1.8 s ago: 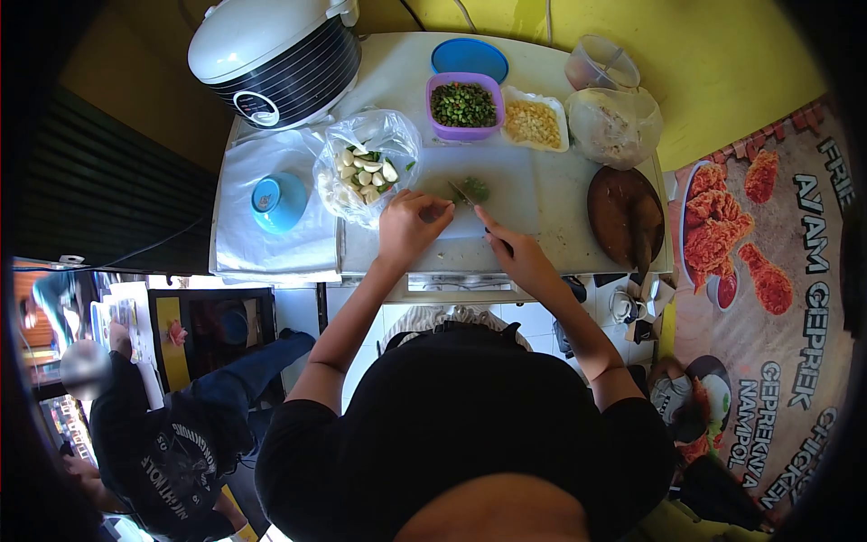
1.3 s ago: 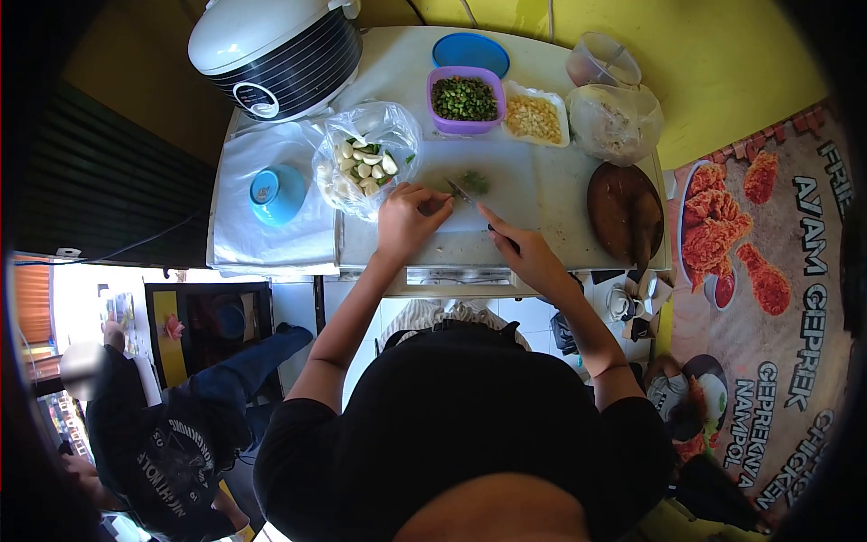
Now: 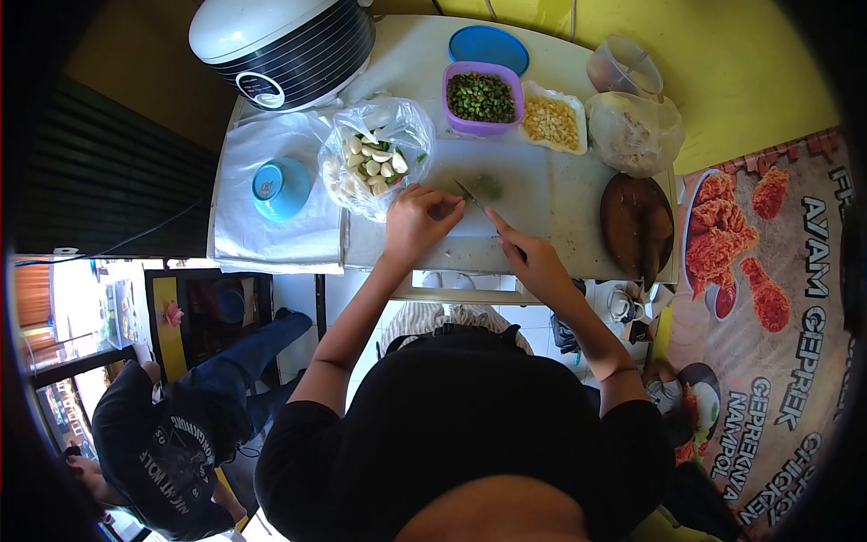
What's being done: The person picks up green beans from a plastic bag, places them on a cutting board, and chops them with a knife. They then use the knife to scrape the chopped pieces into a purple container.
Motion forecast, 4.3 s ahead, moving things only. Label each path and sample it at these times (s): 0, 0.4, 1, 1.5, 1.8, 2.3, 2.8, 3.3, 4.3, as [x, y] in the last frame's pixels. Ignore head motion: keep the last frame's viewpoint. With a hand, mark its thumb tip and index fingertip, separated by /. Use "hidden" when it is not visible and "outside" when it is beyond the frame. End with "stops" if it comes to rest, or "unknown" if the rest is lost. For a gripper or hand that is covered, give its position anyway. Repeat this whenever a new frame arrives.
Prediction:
black-handled kitchen knife: [488, 211] [489, 210] [478, 207] [493, 214] [485, 215] [476, 215] [508, 201] [517, 197] [491, 219]
left hand: [457, 206]/[452, 205] [458, 206]/[453, 204] [457, 205]/[452, 203] [454, 206]/[451, 196] [452, 205]/[447, 198] [448, 200]/[444, 197] [467, 204]/[463, 195] [398, 170]/[394, 157] [418, 168]/[415, 159]
right hand: [500, 245]/[490, 209] [501, 245]/[490, 206] [492, 241]/[481, 205] [502, 248]/[495, 210] [494, 248]/[485, 211] [488, 249]/[478, 211] [514, 230]/[510, 191] [522, 226]/[519, 188] [505, 247]/[493, 213]

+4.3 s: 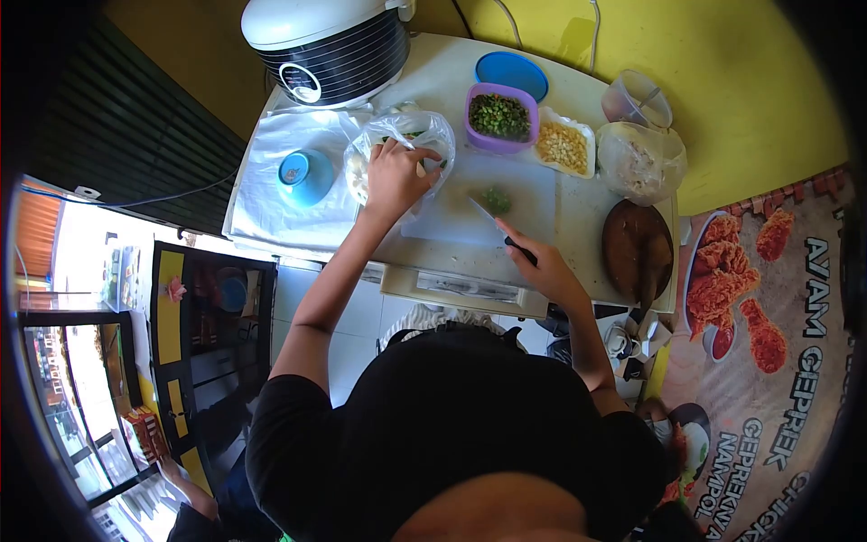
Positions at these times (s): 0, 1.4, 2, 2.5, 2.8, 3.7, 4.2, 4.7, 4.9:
black-handled kitchen knife: [499, 224] [494, 225] [500, 224] [492, 231] [487, 225] [498, 229] [480, 192] [446, 130] [441, 128]
left hand: [436, 171]/[434, 162] [470, 215]/[462, 209] [469, 213]/[464, 207] [469, 213]/[465, 207] [469, 213]/[465, 208] [398, 171]/[402, 162] [414, 123]/[402, 112] [408, 160]/[409, 113] [408, 141]/[407, 101]
right hand: [509, 251]/[501, 218] [503, 258]/[495, 224] [508, 255]/[503, 221] [502, 268]/[493, 228] [499, 264]/[490, 224] [503, 259]/[498, 224] [481, 224]/[477, 184] [462, 155]/[446, 125] [461, 152]/[443, 126]

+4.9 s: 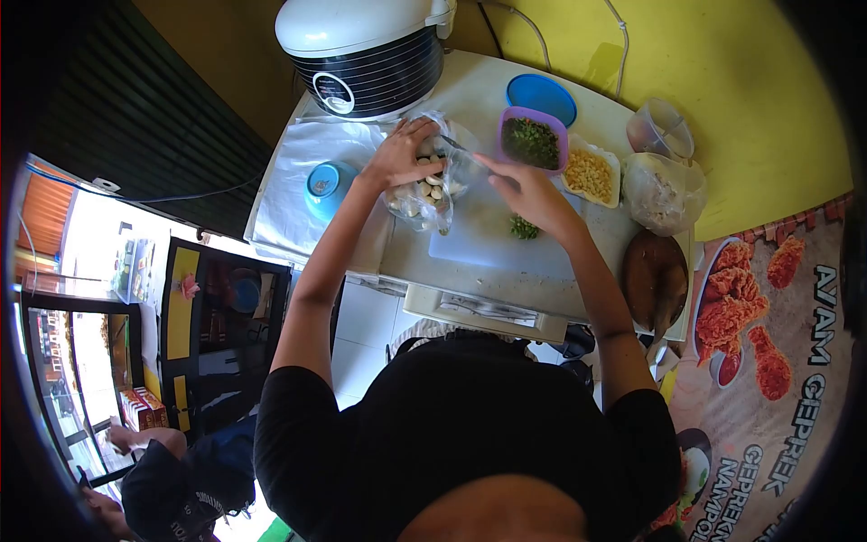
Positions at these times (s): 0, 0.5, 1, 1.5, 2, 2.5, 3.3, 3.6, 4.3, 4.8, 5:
black-handled kitchen knife: [474, 156] [470, 149] [484, 164] [511, 195] [520, 224] [526, 251] [525, 250] [523, 247] [515, 245] [517, 247] [526, 259]
clear plastic bag of garlic and green vegetables: [424, 178] [424, 169] [430, 164] stops
green bean pieces: hidden hidden hidden hidden [449, 147] [482, 227] [502, 229] stops
left hand: [438, 165]/[439, 124] [428, 136]/[429, 127] [419, 130]/[426, 126] [438, 159]/[442, 152] [441, 154]/[439, 144] [477, 232]/[477, 220] [495, 236]/[489, 231] stops
right hand: [493, 181]/[476, 154] [492, 184]/[475, 157] [500, 189]/[488, 165] [517, 221]/[510, 187] [527, 254]/[523, 219] [530, 276]/[527, 242] [526, 280]/[528, 243] [527, 281]/[526, 244] [532, 289]/[514, 242] [523, 282]/[519, 245] [532, 294]/[529, 258]

